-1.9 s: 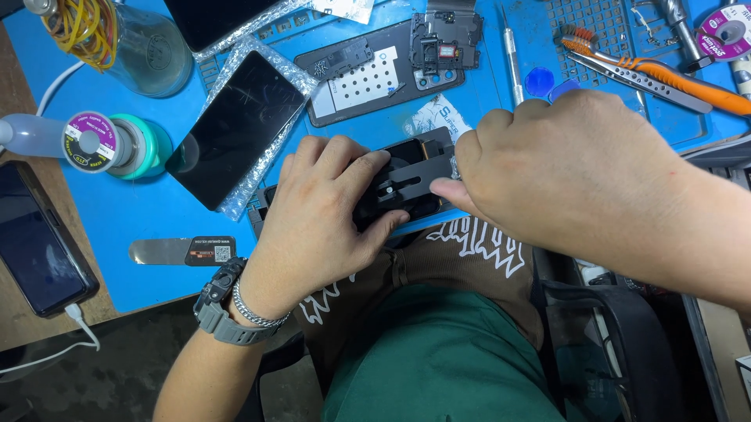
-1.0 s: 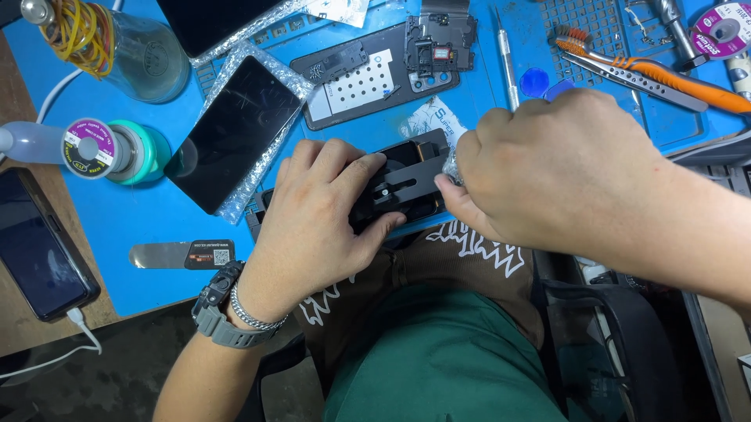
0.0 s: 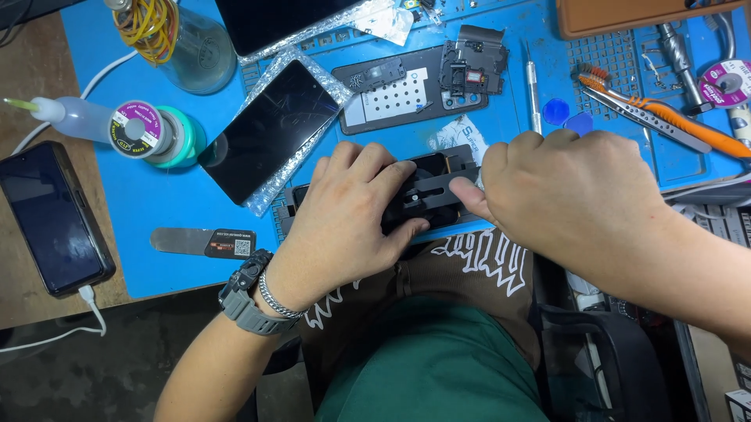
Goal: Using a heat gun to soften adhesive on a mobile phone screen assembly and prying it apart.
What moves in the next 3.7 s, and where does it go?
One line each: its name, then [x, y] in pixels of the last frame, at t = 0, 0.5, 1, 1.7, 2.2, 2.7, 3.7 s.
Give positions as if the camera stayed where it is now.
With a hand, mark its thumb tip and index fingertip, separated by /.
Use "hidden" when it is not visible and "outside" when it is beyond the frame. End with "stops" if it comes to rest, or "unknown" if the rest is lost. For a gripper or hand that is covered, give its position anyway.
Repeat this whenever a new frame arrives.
black screen separator clamp with phone: [393, 197] [372, 202] [373, 203] [404, 198] stops
left hand: [425, 225]/[411, 164] [387, 247]/[369, 164] [393, 247]/[374, 165] [426, 227]/[415, 171] [424, 227]/[417, 169] stops
right hand: [451, 189]/[546, 200] [500, 212]/[506, 175] [477, 209]/[537, 190] [496, 211]/[544, 194] [479, 207]/[502, 155] [495, 212]/[539, 193] [505, 206]/[495, 171]

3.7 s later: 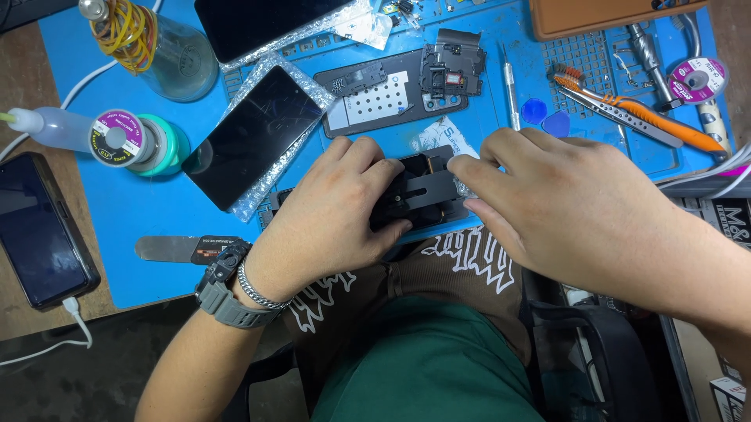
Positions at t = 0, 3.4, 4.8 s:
black screen separator clamp with phone: [381, 198] [360, 201] [371, 210]
heat gun: hidden [638, 379] [625, 301]
left hand: [405, 228]/[397, 168] [333, 250]/[297, 192] [404, 233]/[385, 192]
right hand: [478, 203]/[467, 169] outside [626, 284]/[623, 271]

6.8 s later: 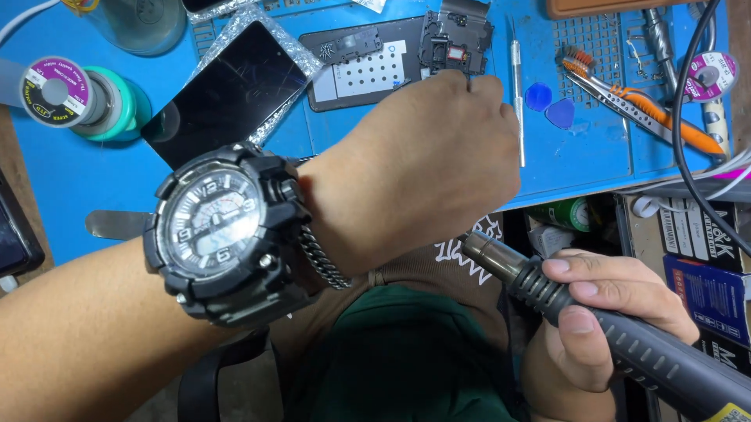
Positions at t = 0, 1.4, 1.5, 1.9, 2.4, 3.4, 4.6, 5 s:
heat gun: [610, 334] [606, 336] [615, 330] [601, 326] [586, 322] [590, 332] stops
left hand: [471, 144]/[446, 188] [479, 167]/[467, 209] [477, 171]/[465, 210] [470, 174]/[460, 210] [477, 162]/[475, 191] [486, 161]/[483, 192] [471, 184]/[483, 187] [473, 168]/[472, 196]
right hand: [578, 305]/[581, 291] [565, 316]/[572, 296] [581, 303]/[586, 285] [571, 311]/[573, 288] [564, 303]/[572, 285] [564, 308]/[573, 292] stops

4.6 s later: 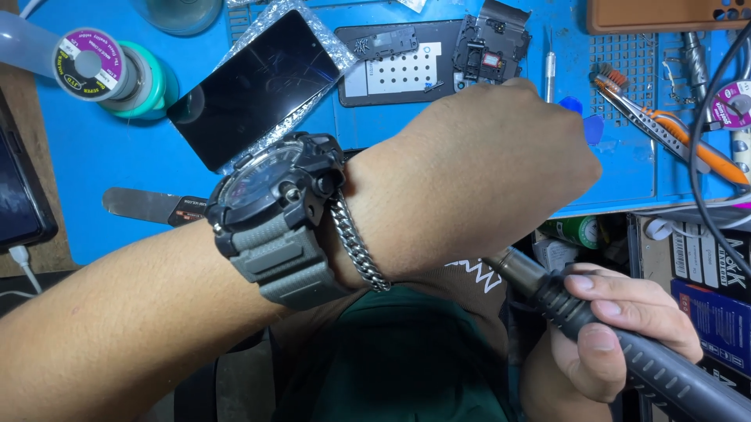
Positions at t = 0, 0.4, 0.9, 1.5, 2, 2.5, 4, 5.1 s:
heat gun: [622, 346] [620, 347] [625, 347] [715, 243] [653, 80] [688, 90] [685, 114] [683, 100]
left hand: [508, 189]/[521, 193] [512, 173]/[509, 201] [512, 181]/[508, 202] [466, 228]/[483, 165] [501, 192]/[484, 157] [507, 194]/[501, 152] [524, 183]/[498, 152] [491, 195]/[510, 160]
right hand: [600, 327]/[612, 310] [598, 325]/[609, 311] [602, 322]/[614, 307] outside/[745, 226] [611, 66]/[613, 59] [599, 79]/[589, 78] [626, 85]/[614, 93] [613, 70]/[594, 82]

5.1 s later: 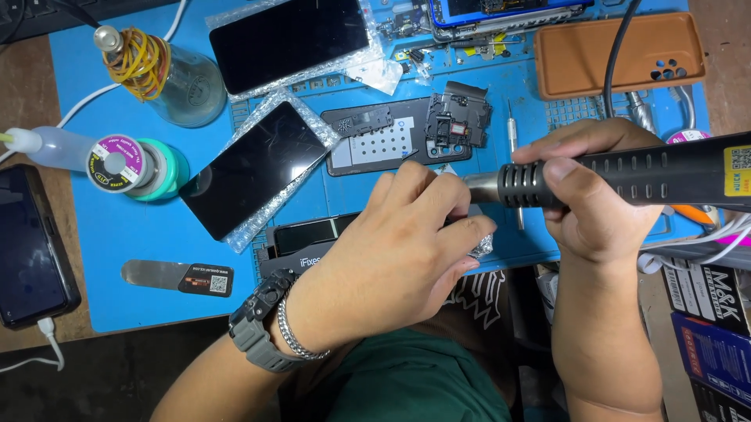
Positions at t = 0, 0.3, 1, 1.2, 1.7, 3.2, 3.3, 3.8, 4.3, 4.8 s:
heat gun: [616, 178] [628, 183] [624, 177] [615, 168] [598, 162] [630, 183] [629, 185] [631, 186] [625, 169] [615, 156]
left hand: [465, 260]/[475, 233] [466, 254]/[475, 230] [485, 262]/[476, 225] [485, 261]/[476, 221] [486, 260]/[469, 226] [462, 236]/[473, 231] [467, 233]/[476, 227] [472, 254]/[464, 234] [472, 259]/[471, 223] [479, 257]/[475, 226]
right hand: [554, 154]/[544, 160] [555, 168]/[535, 166] [559, 163]/[546, 165] [538, 155]/[540, 154] [506, 158]/[499, 151] [562, 167]/[553, 169] [568, 169]/[561, 170] [565, 172]/[556, 171] [552, 152]/[547, 159] [524, 147]/[516, 148]

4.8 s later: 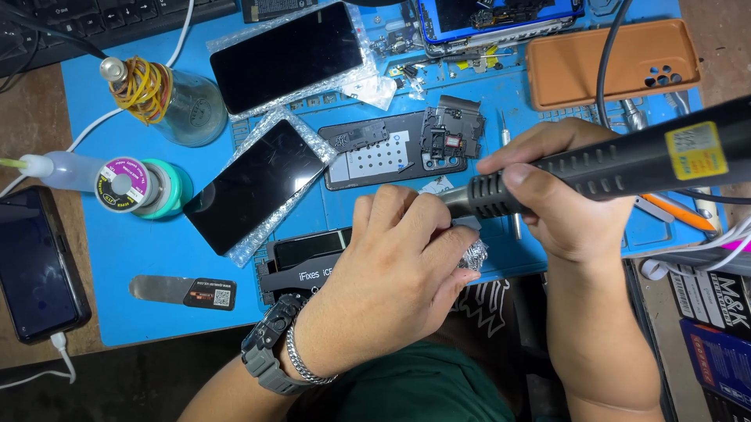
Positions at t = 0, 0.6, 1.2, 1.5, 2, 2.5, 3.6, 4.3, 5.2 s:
heat gun: [598, 171] [607, 188] [598, 184] [614, 189] [642, 262] [623, 373] [611, 363] [604, 399] outside
left hand: [471, 272]/[464, 242] [476, 276]/[465, 237] [478, 274]/[460, 238] [477, 275]/[462, 239] [456, 263]/[469, 234] [458, 264]/[470, 256] [439, 240]/[438, 269] [471, 257]/[446, 263] [488, 248]/[461, 295]
right hand: [509, 163]/[503, 164] [537, 174]/[539, 175] [519, 172]/[513, 172] [549, 171]/[541, 176] [638, 257]/[647, 261] [605, 361]/[592, 339] [576, 339]/[576, 326] [577, 379]/[574, 357] [585, 395]/[585, 375]

